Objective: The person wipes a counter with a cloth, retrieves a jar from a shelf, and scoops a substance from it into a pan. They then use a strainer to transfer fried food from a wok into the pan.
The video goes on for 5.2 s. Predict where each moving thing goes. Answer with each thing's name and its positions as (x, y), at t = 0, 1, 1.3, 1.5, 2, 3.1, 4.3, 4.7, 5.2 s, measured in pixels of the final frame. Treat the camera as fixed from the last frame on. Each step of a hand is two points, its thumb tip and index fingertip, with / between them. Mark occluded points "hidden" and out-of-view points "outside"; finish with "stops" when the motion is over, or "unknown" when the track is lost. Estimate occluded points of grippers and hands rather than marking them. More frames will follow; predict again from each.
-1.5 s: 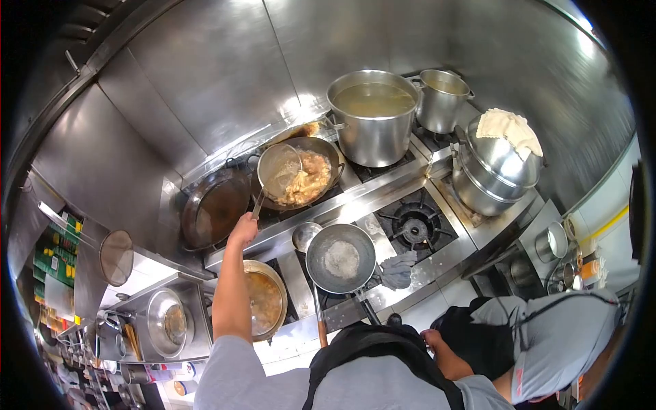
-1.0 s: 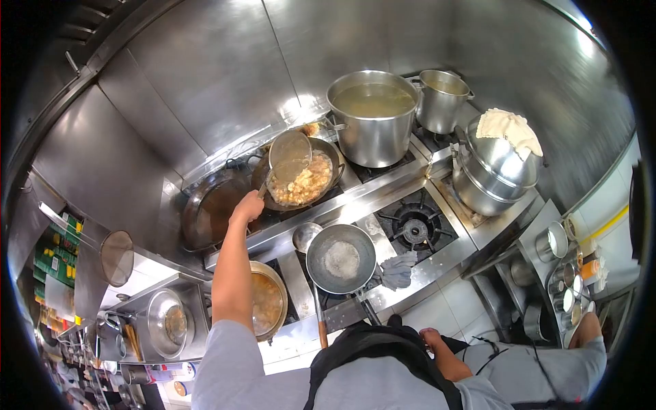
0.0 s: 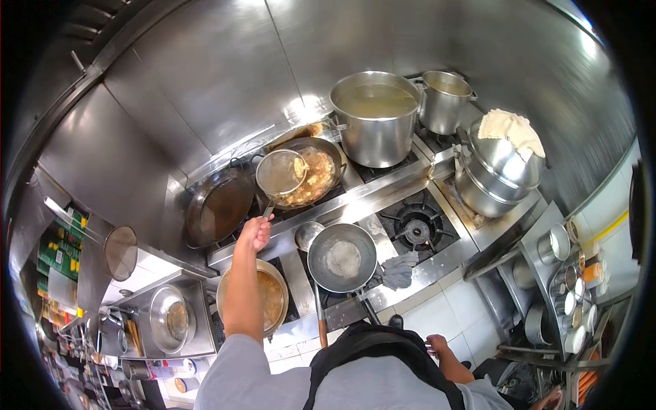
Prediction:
metal mesh strainer: (281, 173) (199, 193) (214, 176) (263, 167) (292, 168) (294, 178) (258, 173) (211, 196) (209, 195)
left hand: (267, 219)/(272, 217) (210, 240)/(208, 237) (218, 226)/(221, 223) (249, 220)/(252, 219) (272, 215)/(268, 209) (283, 213)/(286, 209) (256, 220)/(259, 216) (224, 239)/(222, 238) (221, 241)/(215, 237)

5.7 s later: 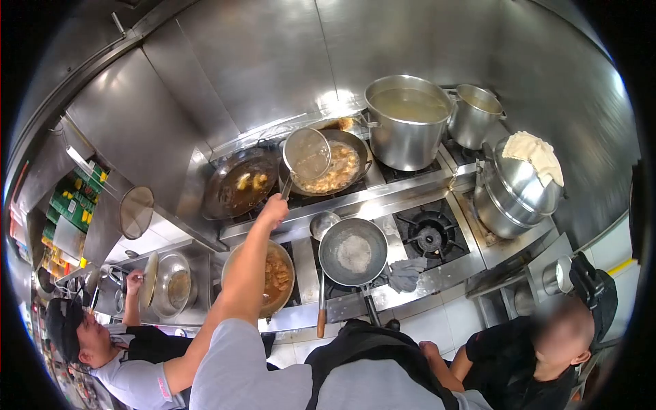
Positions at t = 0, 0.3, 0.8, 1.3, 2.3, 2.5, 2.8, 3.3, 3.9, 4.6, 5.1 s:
metal mesh strainer: (306, 154) (329, 155) (326, 158) (325, 160) (308, 146) (307, 141) (319, 152) (318, 160) (293, 152) (218, 179) (245, 181)
left hand: (285, 204)/(288, 201) (300, 195)/(300, 193) (306, 195)/(299, 198) (301, 192)/(306, 194) (302, 200)/(305, 197) (298, 197)/(299, 193) (308, 199)/(309, 200) (315, 197)/(315, 194) (301, 195)/(303, 191) (230, 226)/(225, 224) (248, 216)/(249, 216)
right hand: (420, 344)/(418, 344) (424, 341)/(423, 340) (555, 372)/(564, 335) unknown

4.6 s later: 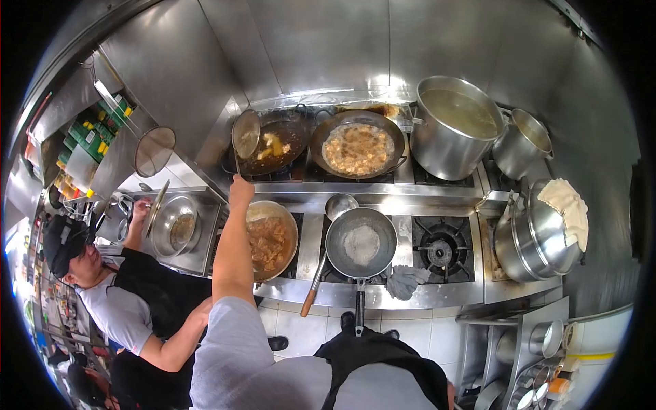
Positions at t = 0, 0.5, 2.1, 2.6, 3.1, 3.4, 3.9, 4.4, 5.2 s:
metal mesh strainer: (246, 134) (272, 142) (357, 154) (357, 154) (357, 154) (357, 154) (357, 154) hidden hidden
left hand: (245, 184)/(240, 181) (265, 179)/(266, 179) (280, 323)/(280, 326) (305, 298)/(303, 297) (305, 305)/(294, 306) (331, 364)/(331, 361) (322, 408)/outside outside (178, 395)/(183, 394)
right hand: (450, 376)/(446, 377) (436, 377)/(434, 377) (469, 371)/(469, 373) (454, 329)/(457, 330) (458, 344)/(458, 336) (422, 330)/(419, 324) (351, 347)/(351, 340) (270, 384)/(278, 377) (131, 342)/(134, 349)

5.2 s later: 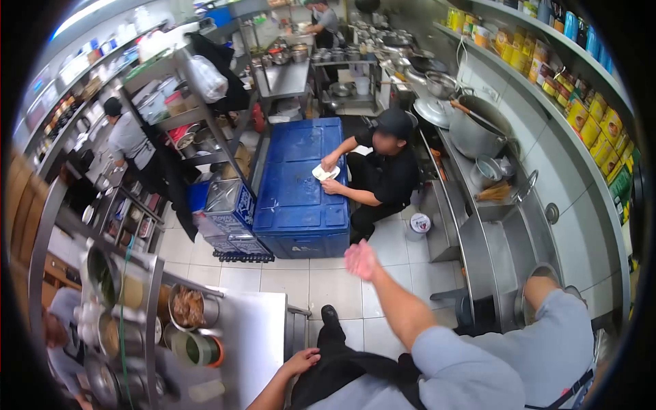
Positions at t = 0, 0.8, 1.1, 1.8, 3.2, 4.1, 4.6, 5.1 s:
left hand: (320, 359)/(319, 353) (319, 243)/(317, 244) (332, 251)/(329, 253) (336, 258)/(335, 259) (273, 275)/(272, 273) stops
right hand: (364, 242)/(353, 250) (385, 148)/(379, 150) (377, 145)/(372, 148) (370, 150)/(365, 151) (371, 169)/(367, 164) (366, 166)/(362, 162) stops

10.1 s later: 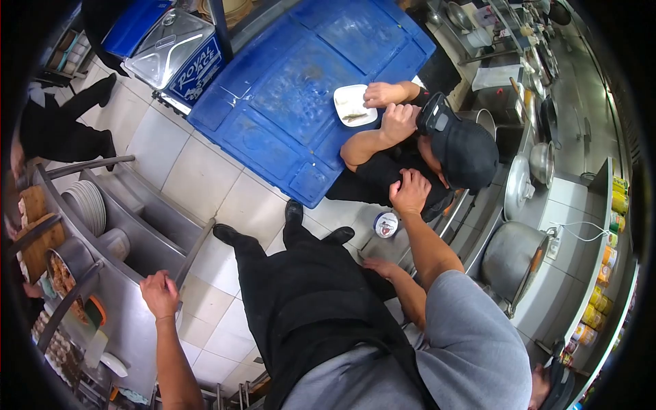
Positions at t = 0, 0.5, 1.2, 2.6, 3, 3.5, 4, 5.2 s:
light teal cleaning cloth: hidden hidden outside outside outside outside outside (176, 406)
left hand: (167, 281)/(167, 277) (168, 283)/(167, 279) (202, 307)/(202, 290) (131, 396)/(127, 397) (145, 390)/(136, 386) (150, 375)/(136, 371) (148, 355)/(133, 348) (170, 335)/(169, 329)
right hand: (400, 183)/(405, 172) (413, 187)/(418, 177) (257, 300)/(258, 296) (248, 370)/(250, 361) (250, 377)/(253, 371) (264, 370)/(265, 366) (276, 367)/(277, 364) (282, 362)/(282, 358)

